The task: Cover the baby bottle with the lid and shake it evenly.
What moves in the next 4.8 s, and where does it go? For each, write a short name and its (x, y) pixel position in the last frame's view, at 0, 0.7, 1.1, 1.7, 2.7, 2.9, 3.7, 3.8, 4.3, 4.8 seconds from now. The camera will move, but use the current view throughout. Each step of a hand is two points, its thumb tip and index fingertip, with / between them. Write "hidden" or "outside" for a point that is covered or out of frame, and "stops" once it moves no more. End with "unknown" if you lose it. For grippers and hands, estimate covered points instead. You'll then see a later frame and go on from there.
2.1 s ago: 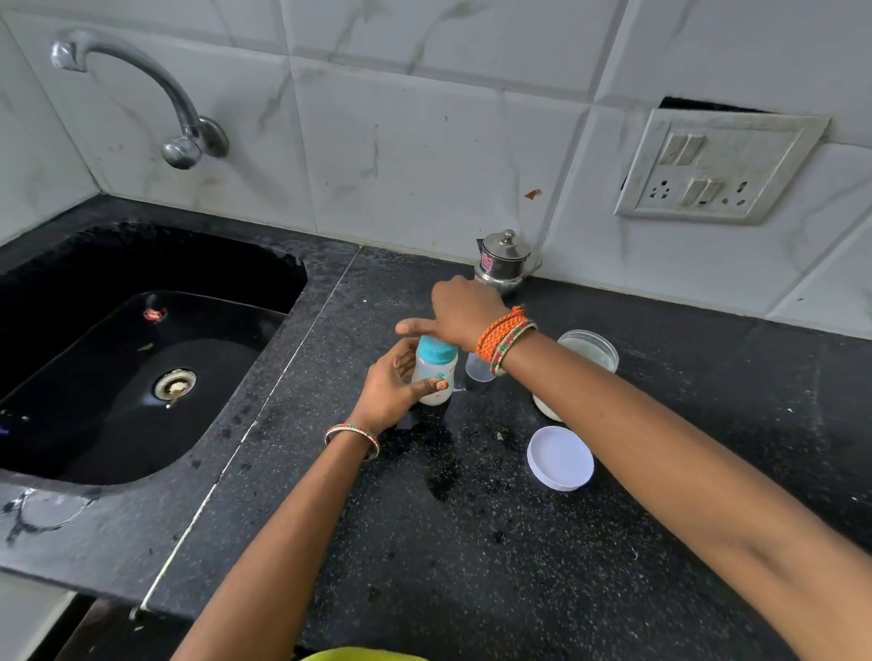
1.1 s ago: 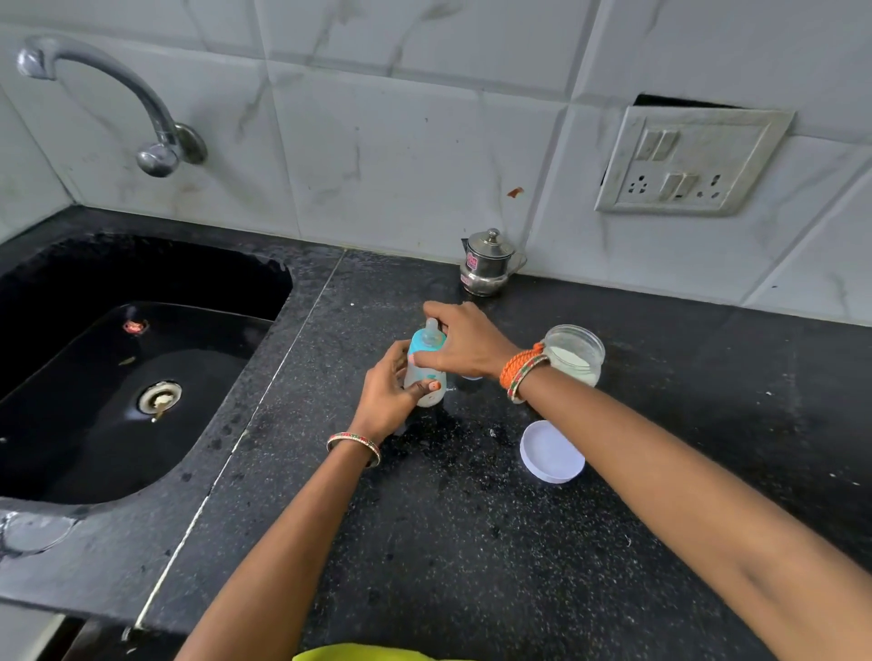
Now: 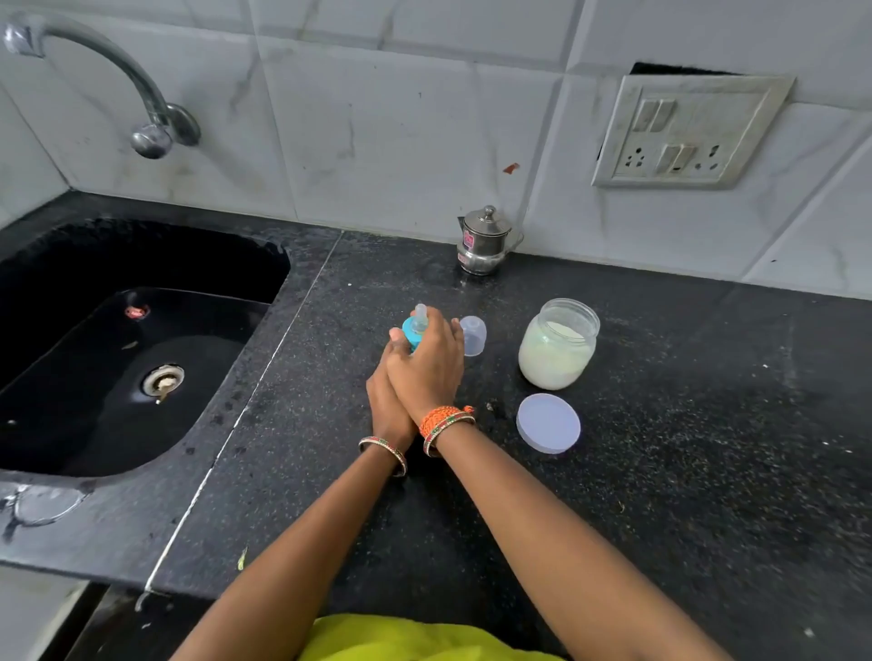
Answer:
baby bottle with blue collar: (416, 339) (419, 355) (414, 357) (416, 359) (468, 346) (637, 180) (515, 215) (509, 217) (687, 85) (555, 162)
clear plastic bottle cap: (471, 335) (452, 285) (420, 323) (422, 321) (499, 309) (737, 167) (572, 149) (563, 150) (781, 105) (665, 91)
left hand: (404, 350)/(418, 345) (438, 375)/(413, 334) (429, 374)/(418, 342) (424, 368)/(420, 337) (391, 371)/(413, 337) (371, 309)/(395, 278) (471, 215)/(490, 224) (472, 231)/(479, 224) (457, 270)/(426, 231) (448, 245)/(445, 214)
right hand: (398, 330)/(416, 307) (437, 291)/(462, 258) (406, 335)/(414, 302) (407, 339)/(418, 298) (453, 338)/(520, 283) (626, 158)/(745, 164) (526, 194)/(570, 132) (528, 177)/(561, 127) (706, 49)/(743, 89) (555, 129)/(668, 63)

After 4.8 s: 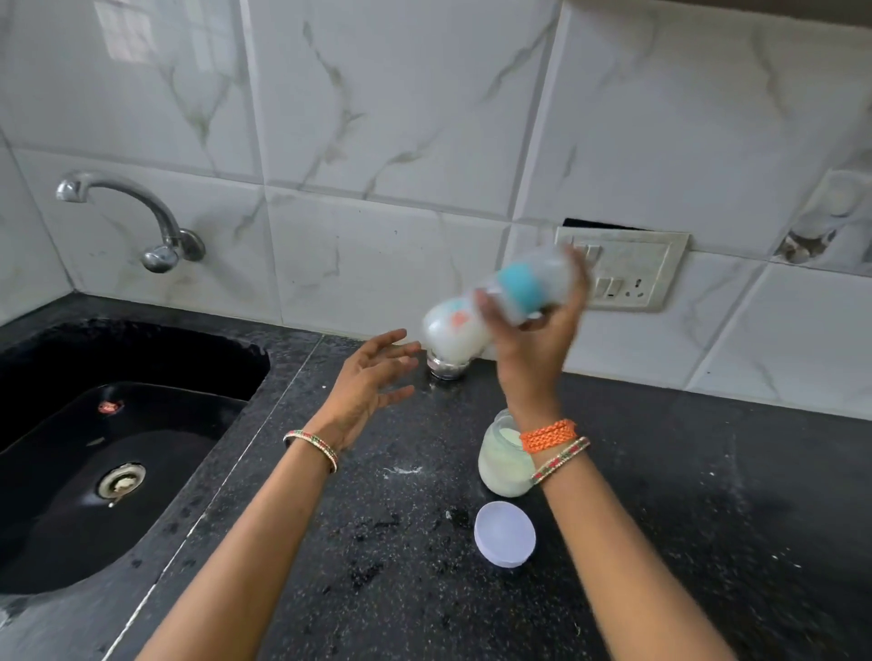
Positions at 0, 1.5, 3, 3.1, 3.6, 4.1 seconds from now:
baby bottle with blue collar: (484, 311) (473, 370) (472, 341) (469, 340) (458, 346) (504, 320)
clear plastic bottle cap: (552, 274) (517, 337) (492, 315) (485, 318) (466, 310) (567, 319)
left hand: (407, 363)/(407, 336) (420, 389)/(423, 376) (386, 375)/(387, 362) (388, 373)/(391, 360) (398, 372)/(398, 360) (396, 370)/(398, 358)
right hand: (480, 290)/(561, 248) (471, 348)/(514, 329) (446, 331)/(499, 309) (439, 341)/(492, 316) (428, 346)/(467, 321) (492, 309)/(549, 305)

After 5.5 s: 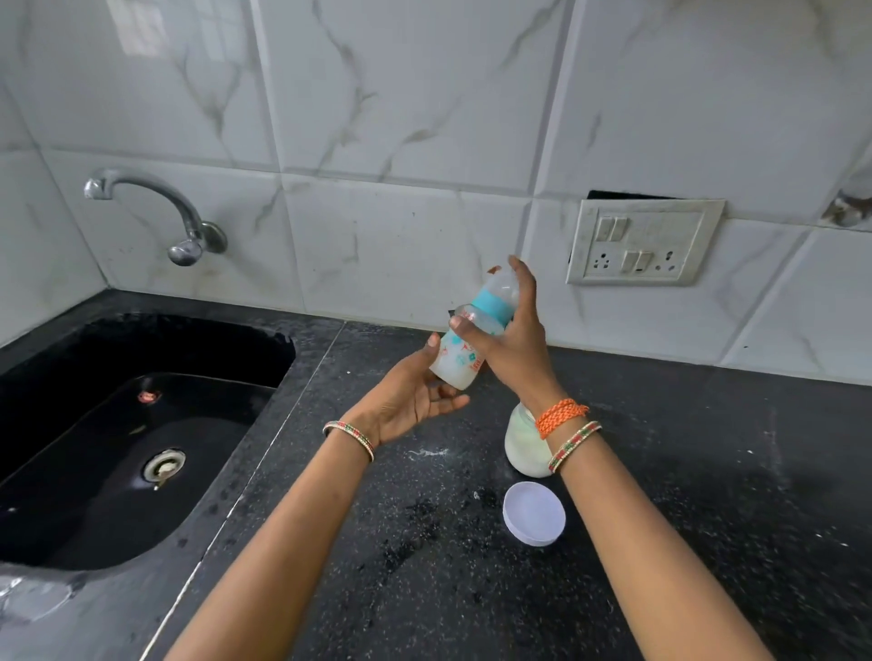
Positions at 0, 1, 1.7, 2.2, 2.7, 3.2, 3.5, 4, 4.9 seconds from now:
baby bottle with blue collar: (470, 338) (572, 297) (505, 328) (477, 343) (592, 290) (534, 326) (574, 271) (539, 303) (520, 321)
clear plastic bottle cap: (503, 288) (621, 254) (550, 292) (514, 301) (661, 307) (600, 312) (648, 281) (602, 292) (580, 293)
left hand: (439, 333)/(469, 353) (449, 337)/(462, 345) (419, 352)/(431, 351) (447, 364)/(454, 367) (437, 363)/(423, 343) (423, 371)/(421, 351) (413, 348)/(414, 331) (424, 349)/(425, 334) (433, 341)/(441, 334)
right hand: (452, 318)/(509, 254) (575, 267)/(603, 238) (503, 299)/(551, 272) (489, 312)/(514, 284) (588, 277)/(634, 295) (532, 311)/(586, 305) (561, 262)/(624, 266) (546, 279)/(571, 284) (530, 283)/(559, 287)

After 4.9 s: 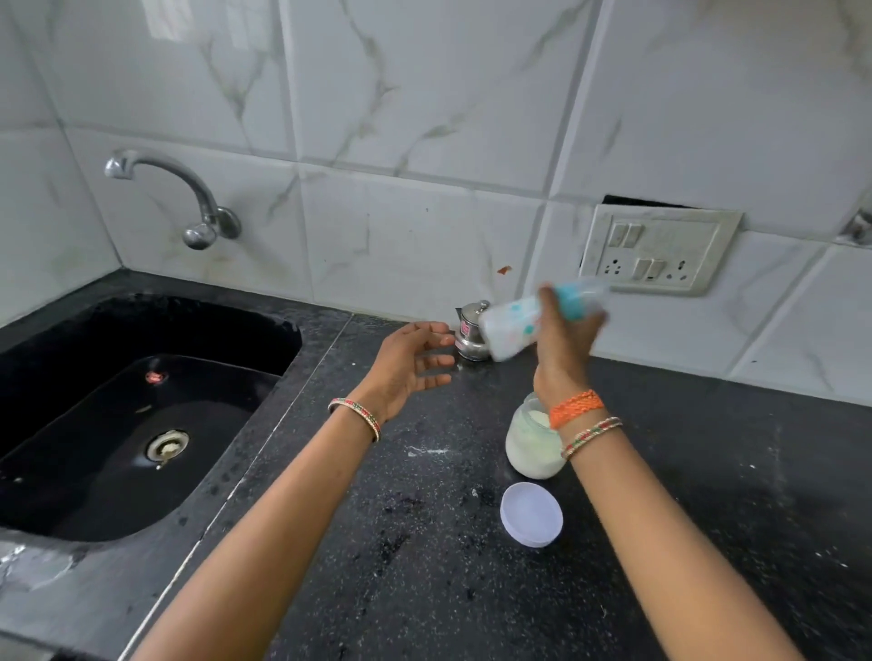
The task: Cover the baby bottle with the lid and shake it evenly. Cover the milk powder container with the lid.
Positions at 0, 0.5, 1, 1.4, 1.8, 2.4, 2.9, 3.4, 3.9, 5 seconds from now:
baby bottle with blue collar: (529, 322) (491, 345) (497, 348) (635, 273) (452, 384) (432, 419) stops
clear plastic bottle cap: (590, 297) (536, 306) (541, 304) (709, 310) (484, 338) (435, 386) stops
round lavender jar lid: (531, 514) (531, 514) (531, 514) (531, 514) (531, 514) (531, 514) (550, 443) (547, 405) stops
left hand: (440, 337)/(448, 330) (457, 360)/(464, 363) (445, 373)/(458, 373) (425, 354)/(447, 354) (398, 386)/(407, 379) (423, 442)/(431, 433) (492, 451)/(493, 432) (551, 447)/(523, 392) (550, 449)/(529, 404) (549, 449)/(529, 405)
right hand: (541, 284)/(570, 290) (499, 305)/(541, 293) (513, 307)/(531, 294) (635, 259)/(674, 290) (440, 366)/(478, 337) (462, 435)/(493, 415) (531, 479)/(556, 408) (536, 431)/(544, 372) (518, 407)/(548, 384) (545, 420)/(549, 371)

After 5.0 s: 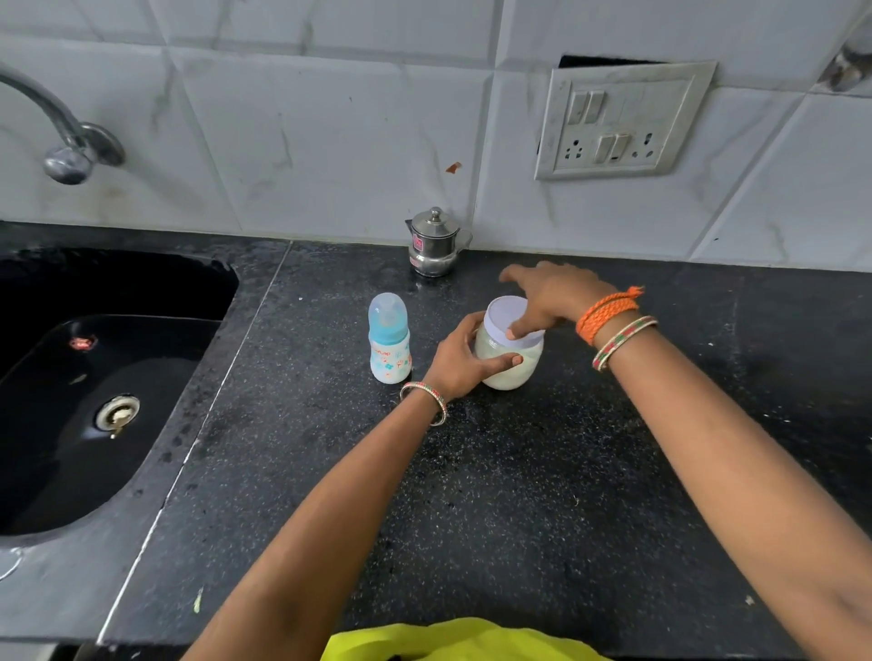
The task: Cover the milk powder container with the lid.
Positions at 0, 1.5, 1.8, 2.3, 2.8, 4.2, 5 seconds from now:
clear milk powder jar: (508, 353) (521, 356) (523, 356) (526, 355) (522, 353) (497, 232) (494, 236)
round lavender jar lid: (514, 320) (524, 328) (518, 314) (525, 331) (525, 328) (500, 207) (497, 212)
left hand: (516, 360)/(492, 317) (530, 387)/(510, 329) (550, 350)/(509, 324) (543, 382)/(504, 327) (540, 384)/(509, 328) (388, 245)/(400, 232) (398, 260)/(408, 250)
right hand: (509, 332)/(510, 278) (512, 358)/(500, 320) (493, 318)/(536, 307) (532, 350)/(490, 330) (513, 362)/(493, 308) (504, 241)/(484, 215) (481, 241)/(481, 220)

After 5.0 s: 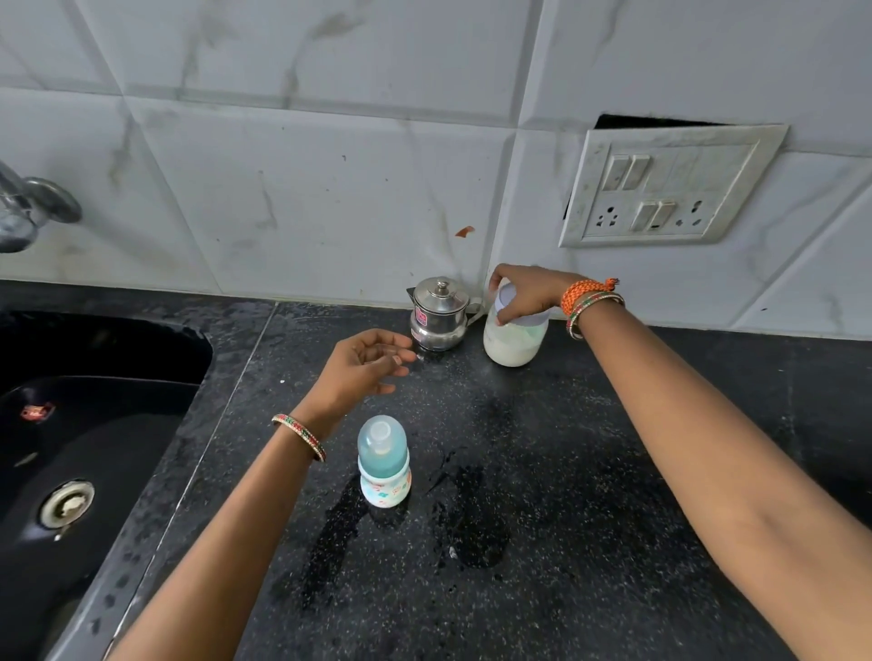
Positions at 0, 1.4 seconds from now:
baby bottle with blue collar: (384, 472) (440, 448)
clear plastic bottle cap: (383, 439) (438, 417)
clear milk powder jar: (515, 333) (529, 353)
round lavender jar lid: (519, 301) (538, 319)
left hand: (397, 357)/(409, 344) (361, 455)/(371, 433)
right hand: (496, 322)/(496, 292) (412, 470)/(451, 429)

